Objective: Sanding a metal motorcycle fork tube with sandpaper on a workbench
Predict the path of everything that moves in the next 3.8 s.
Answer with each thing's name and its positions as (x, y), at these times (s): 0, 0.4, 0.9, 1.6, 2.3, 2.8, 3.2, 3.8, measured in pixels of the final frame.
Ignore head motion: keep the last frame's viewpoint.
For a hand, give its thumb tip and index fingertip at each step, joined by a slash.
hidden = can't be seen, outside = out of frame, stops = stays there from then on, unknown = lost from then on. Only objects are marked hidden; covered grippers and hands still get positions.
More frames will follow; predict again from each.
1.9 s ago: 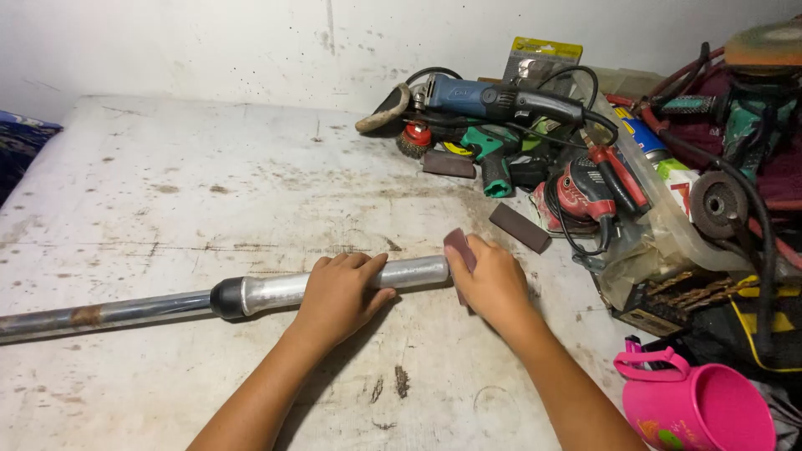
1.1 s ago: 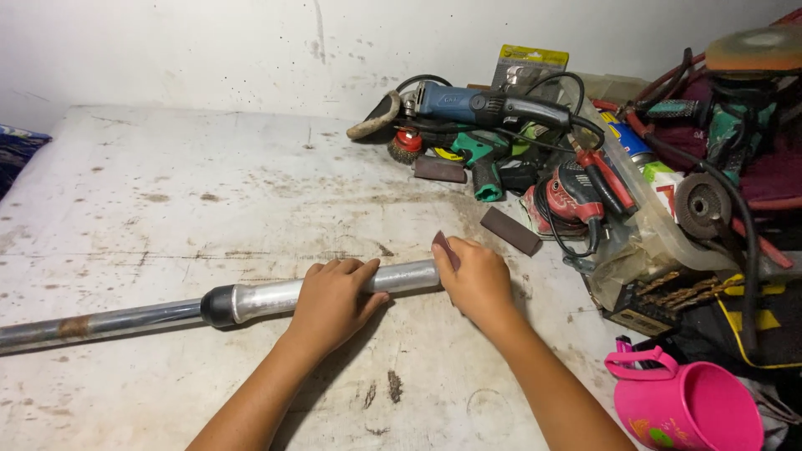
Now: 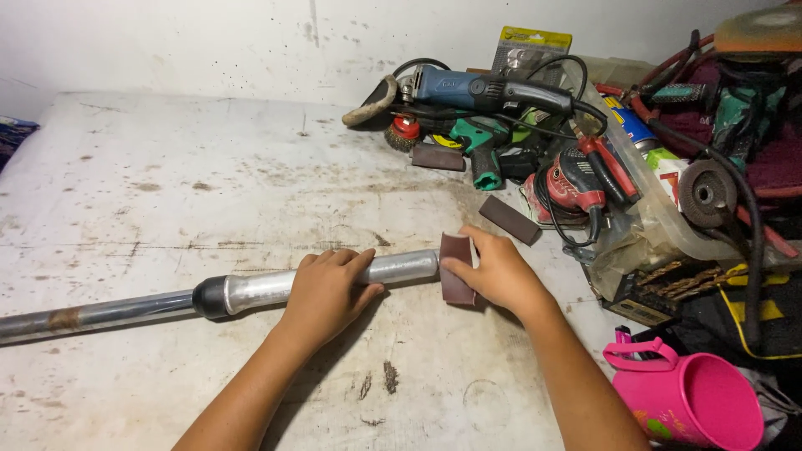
folded maroon sandpaper: (456, 267) (459, 263) (455, 266) (505, 241) (476, 254) (476, 249) (460, 254) (461, 253)
right hand: (450, 260)/(457, 239) (453, 260)/(462, 241) (442, 266)/(451, 245) (495, 242)/(503, 222) (461, 275)/(464, 262) (457, 265)/(470, 250) (448, 267)/(466, 252) (444, 272)/(463, 259)

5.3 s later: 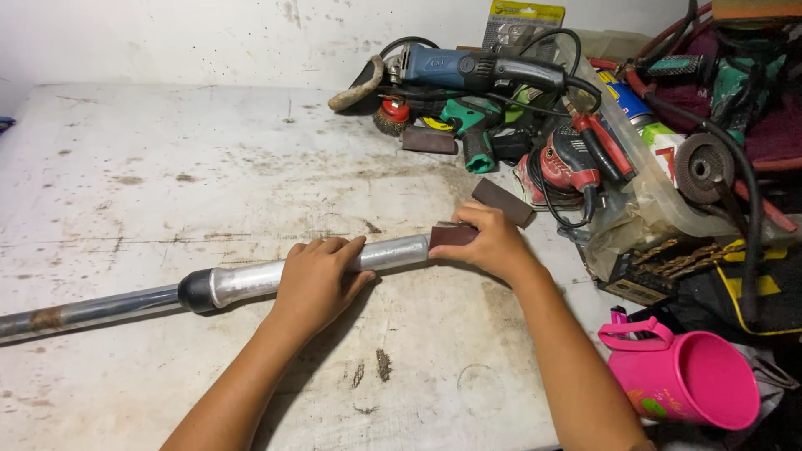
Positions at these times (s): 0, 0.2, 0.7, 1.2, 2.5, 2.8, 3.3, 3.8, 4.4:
folded maroon sandpaper: (452, 236) (464, 227) (472, 225) (452, 237) (464, 229) (463, 228) (465, 229) (458, 231) (454, 227)
right hand: (434, 254)/(456, 236) (445, 246)/(471, 229) (455, 243)/(479, 226) (433, 257)/(458, 239) (445, 248)/(471, 230) (444, 247)/(471, 226) (447, 248)/(471, 230) (437, 243)/(464, 230) (432, 236)/(459, 226)

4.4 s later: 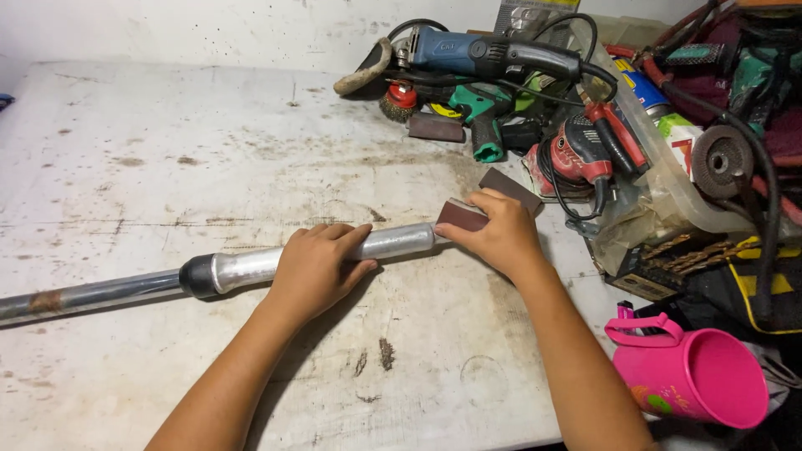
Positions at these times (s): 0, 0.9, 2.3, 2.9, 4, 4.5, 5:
folded maroon sandpaper: (461, 218) (461, 221) (457, 227) (455, 231) (505, 190) (465, 221) (471, 226)
right hand: (439, 227)/(467, 217) (441, 227)/(462, 225) (441, 247)/(462, 227) (436, 254)/(461, 228) (488, 187)/(513, 196) (459, 206)/(465, 221) (477, 203)/(487, 204)

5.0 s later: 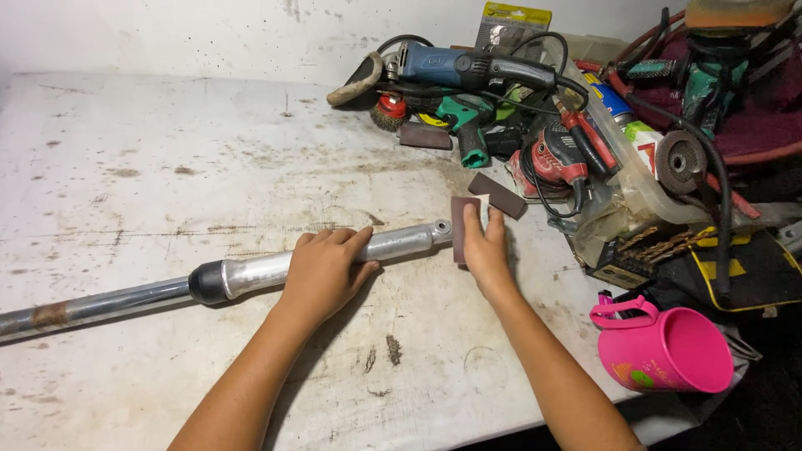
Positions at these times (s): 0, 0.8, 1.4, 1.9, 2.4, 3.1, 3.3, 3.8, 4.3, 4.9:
folded maroon sandpaper: (465, 227) (463, 245) (474, 234) (472, 234) (463, 239) (474, 233) (472, 232) (476, 228) (470, 230) (464, 214)
right hand: (470, 204)/(478, 206) (448, 238)/(456, 235) (457, 228)/(465, 222) (455, 234)/(467, 222) (452, 240)/(463, 224) (455, 237)/(464, 218) (454, 232)/(461, 216) (467, 221)/(469, 212) (459, 222)/(464, 211) (454, 216)/(465, 208)

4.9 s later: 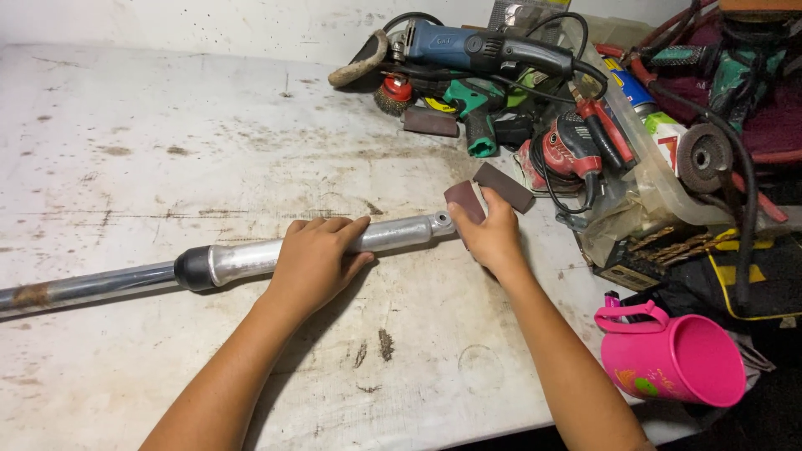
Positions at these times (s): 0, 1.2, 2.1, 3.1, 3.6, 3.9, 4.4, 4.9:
right hand: (456, 207)/(468, 199) (455, 204)/(476, 186) (454, 192)/(478, 178) (453, 199)/(467, 192) (451, 204)/(458, 201) (448, 204)/(457, 204) (441, 206)/(449, 208) (444, 203)/(454, 205)

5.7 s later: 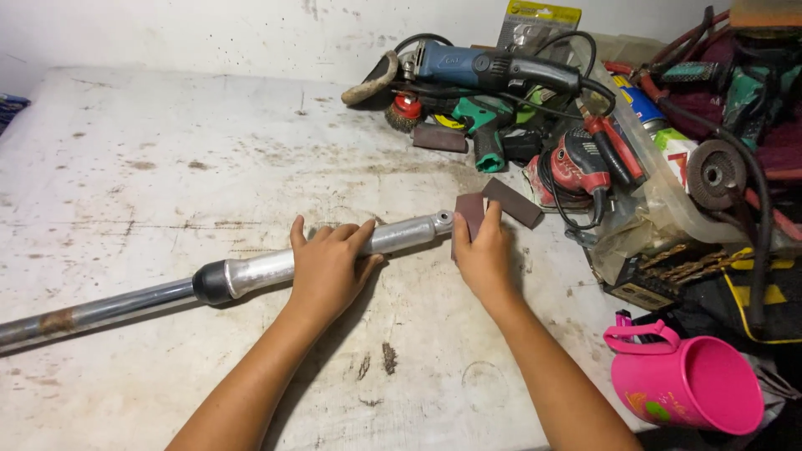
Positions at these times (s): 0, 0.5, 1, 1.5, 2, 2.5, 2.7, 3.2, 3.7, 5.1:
folded maroon sandpaper: (469, 218) (472, 211) (468, 228) (471, 227) (470, 220) (457, 216) (461, 222) (461, 220) (465, 214) (472, 255)
left hand: (374, 261)/(372, 224) (374, 262)/(373, 225) (374, 261)/(372, 225) (373, 263)/(373, 226) (371, 268)/(375, 233) (374, 276)/(378, 242) (374, 279)/(378, 243) (373, 278)/(379, 242) stops
right hand: (460, 217)/(486, 204) (464, 208)/(487, 193) (453, 218)/(481, 201) (458, 221)/(470, 217) (464, 217)/(475, 208) (454, 215)/(464, 209) (458, 226)/(465, 218) (455, 219)/(465, 209) (457, 213)/(479, 200) (463, 257)/(489, 232)

